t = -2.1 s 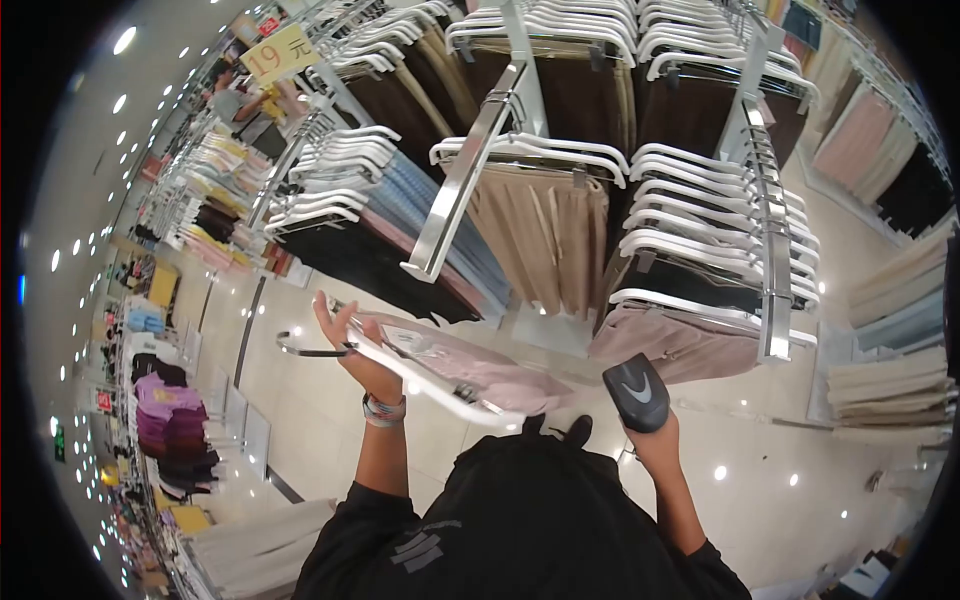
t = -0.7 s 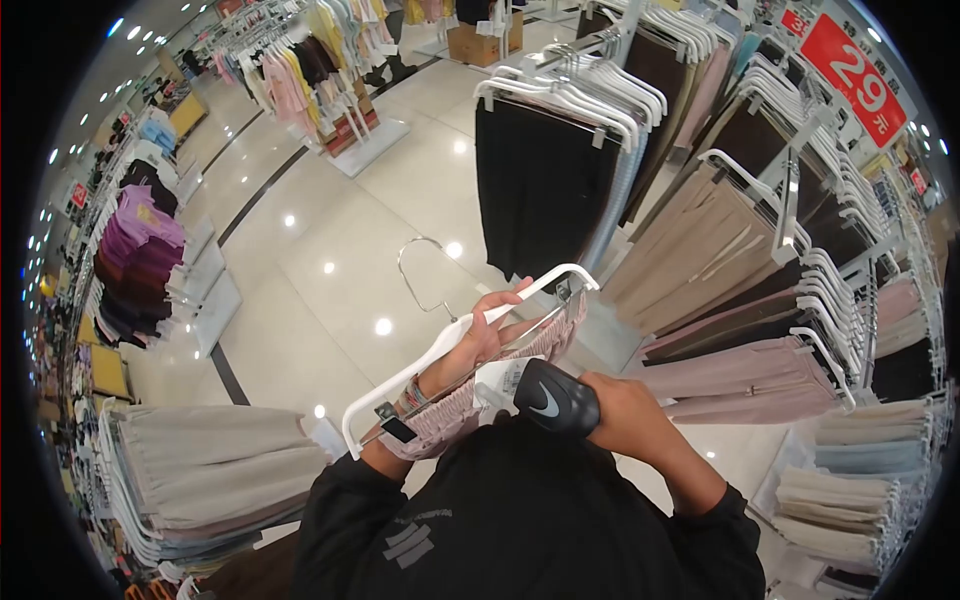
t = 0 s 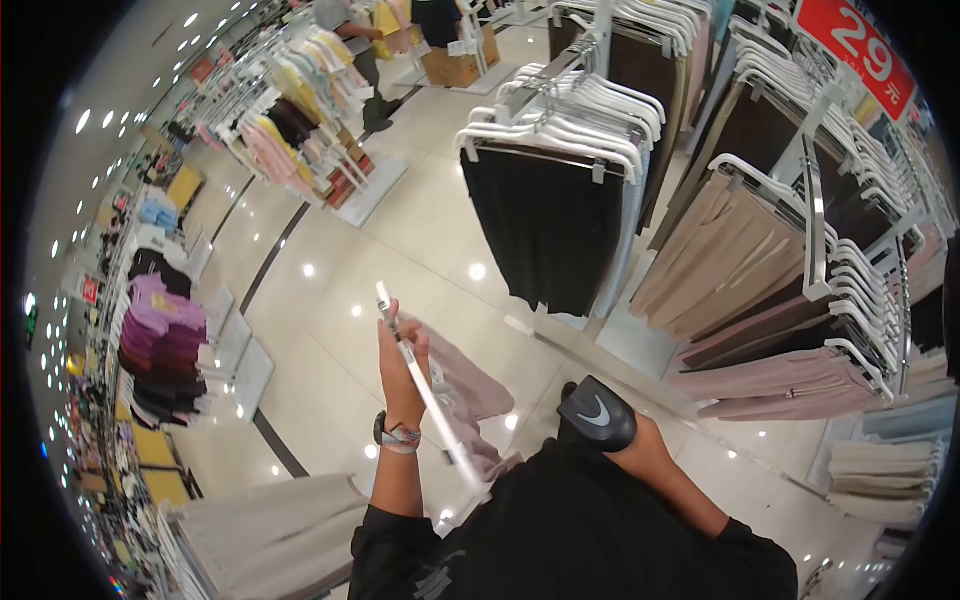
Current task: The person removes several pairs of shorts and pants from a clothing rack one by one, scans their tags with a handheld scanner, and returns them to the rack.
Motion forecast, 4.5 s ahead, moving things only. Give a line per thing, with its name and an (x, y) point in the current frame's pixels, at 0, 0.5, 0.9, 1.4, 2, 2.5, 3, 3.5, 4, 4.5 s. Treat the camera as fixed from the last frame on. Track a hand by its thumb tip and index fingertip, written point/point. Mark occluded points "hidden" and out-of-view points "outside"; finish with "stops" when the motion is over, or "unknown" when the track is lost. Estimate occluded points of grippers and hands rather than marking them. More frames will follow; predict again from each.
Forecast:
black handheld barcode scanner: (597, 415) (653, 305) (665, 277) (631, 265) (609, 307) (635, 339) (724, 419) (740, 453) (778, 449) (798, 413)
pink shorts on white hanger: (458, 397) (523, 296) (547, 237) (549, 229) (550, 214) (541, 220) stops
beige pants on white hanger: (720, 258) (720, 258) (720, 258) (720, 258) (720, 258) (720, 258) (720, 258) (720, 258) (745, 259) (736, 258)
left hand: (424, 332)/(420, 331) (489, 210)/(503, 192) (504, 161)/(513, 150) (516, 159)/(515, 137) (547, 137)/(553, 107) (542, 145)/(536, 114) (556, 195)/(545, 164) (745, 218)/(758, 199) (775, 201)/(782, 188) (775, 205)/(776, 194)
right hand: (590, 443)/(601, 406) (644, 333)/(652, 309) (654, 302)/(664, 281) (609, 286)/(628, 272) (576, 322)/(601, 314) (606, 350)/(630, 344) (700, 433)/(714, 426) (720, 459)/(726, 462) (760, 446)/(761, 452) (781, 411)/(783, 415)

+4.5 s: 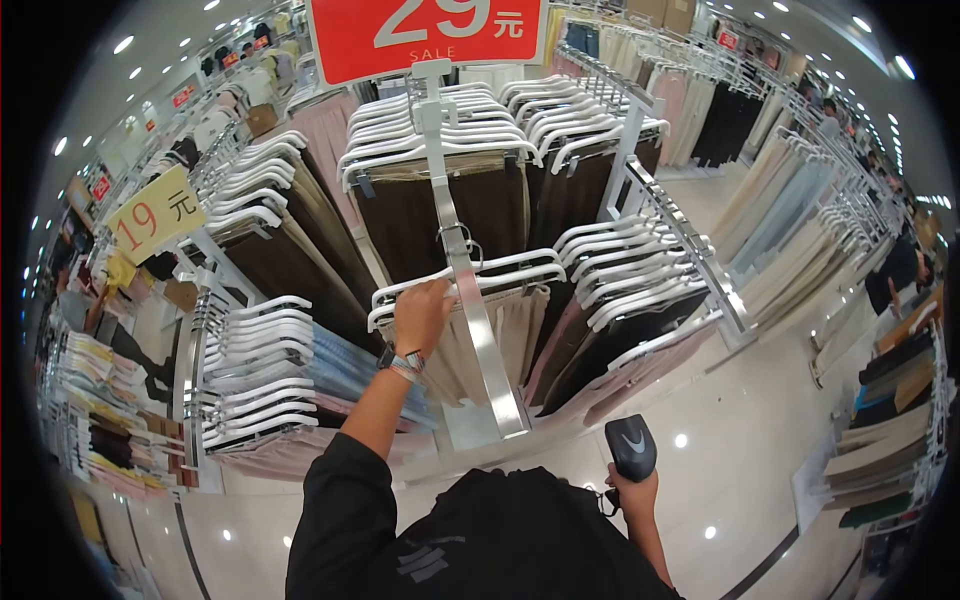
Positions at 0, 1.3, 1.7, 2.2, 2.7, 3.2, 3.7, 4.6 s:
black handheld barcode scanner: (631, 447) (627, 433) (515, 545) (447, 591) (462, 568) (478, 526) (482, 484) (409, 505)
beige pants on white hanger: (480, 333) (507, 509) (448, 588) outside outside (410, 560) (345, 525) (269, 475)
left hand: (452, 300)/(444, 289) (444, 501)/(441, 510) (303, 584)/(289, 535) (311, 597)/(318, 556) (365, 586)/(371, 542) (359, 569)/(353, 534) (257, 521)/(256, 514) (229, 447)/(222, 433)
right hand: (609, 466)/(616, 462) (623, 465)/(623, 446) (524, 573)/(511, 541) outside/(449, 583) (495, 559)/(474, 551) (508, 532)/(486, 513) (495, 507)/(485, 481) (403, 534)/(413, 506)

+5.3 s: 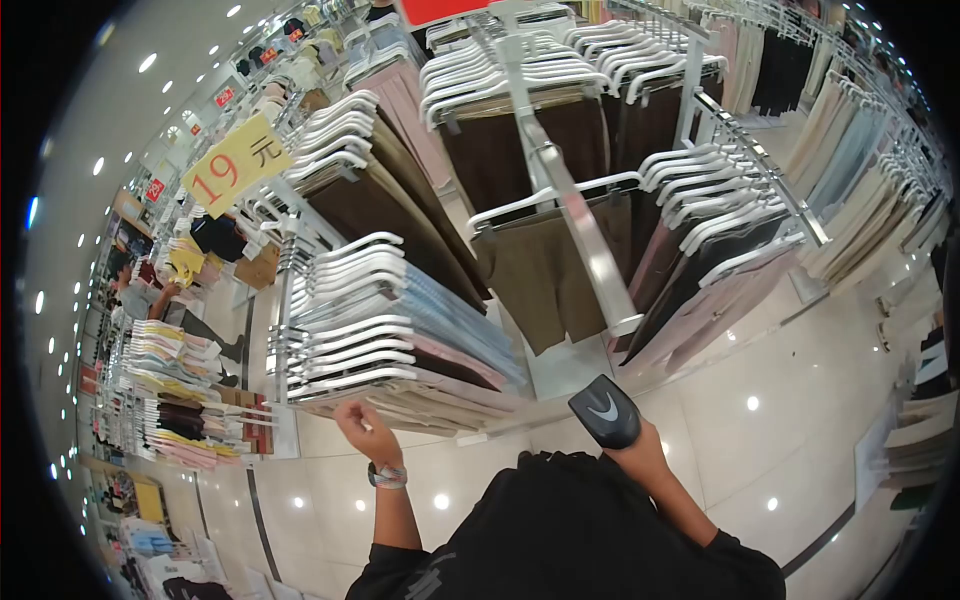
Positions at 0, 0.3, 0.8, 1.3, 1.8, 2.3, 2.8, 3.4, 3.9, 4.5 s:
black handheld barcode scanner: (605, 412) (674, 401) (720, 398) (727, 371) (719, 347) (740, 340) (705, 380) (555, 596) outside (500, 500)
olive shorts on white hanger: (552, 273) (552, 273) (552, 273) (578, 256) (547, 309) (598, 386) (590, 487) (478, 566) (459, 591) (445, 525)
left hand: (368, 410)/(358, 399) (492, 343)/(495, 326) (516, 218)/(521, 192) (537, 200)/(534, 199) (552, 270)/(546, 268) (587, 393)/(577, 382) (495, 515)/(457, 497) (405, 593)/(395, 558) outside/(374, 582) (353, 527)/(342, 515)
right hand: (599, 443)/(608, 412) (672, 429)/(675, 400) (711, 422)/(718, 402) (713, 393)/(724, 385) (708, 373)/(717, 359) (738, 365)/(741, 352) (713, 408)/(702, 378) outside/(561, 586) outside (517, 530)/(505, 500)

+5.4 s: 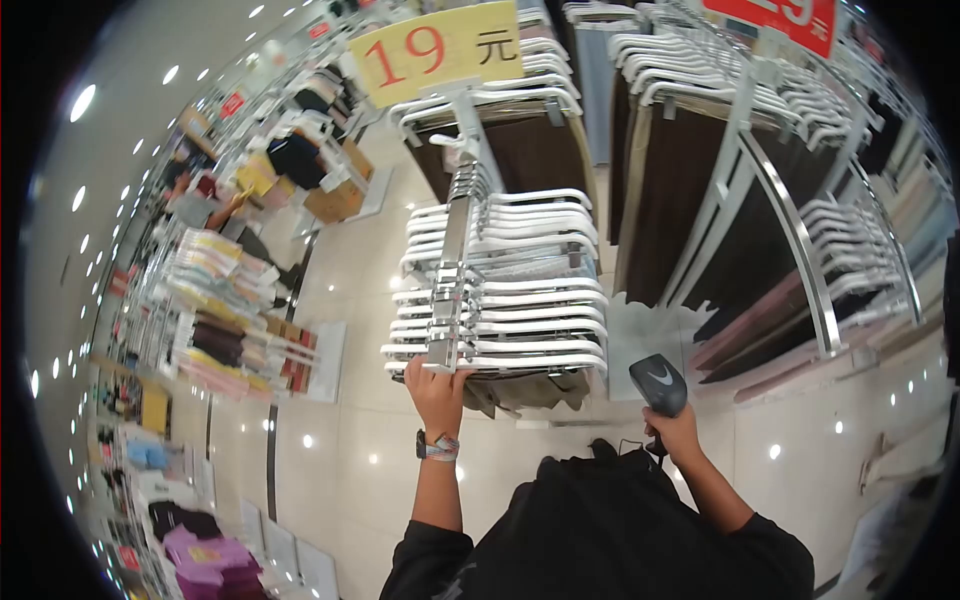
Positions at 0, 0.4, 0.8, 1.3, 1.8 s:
black handheld barcode scanner: (658, 384) (629, 432) (632, 470) (682, 478) (754, 479)
left hand: (469, 367)/(456, 360) (469, 360)/(432, 322) (466, 344)/(447, 318) (461, 332)/(448, 303) (452, 340)/(437, 319)
right hand: (643, 410)/(651, 409) (603, 452)/(611, 452) (603, 483)/(609, 485) (657, 493)/(660, 496) (734, 497)/(736, 498)

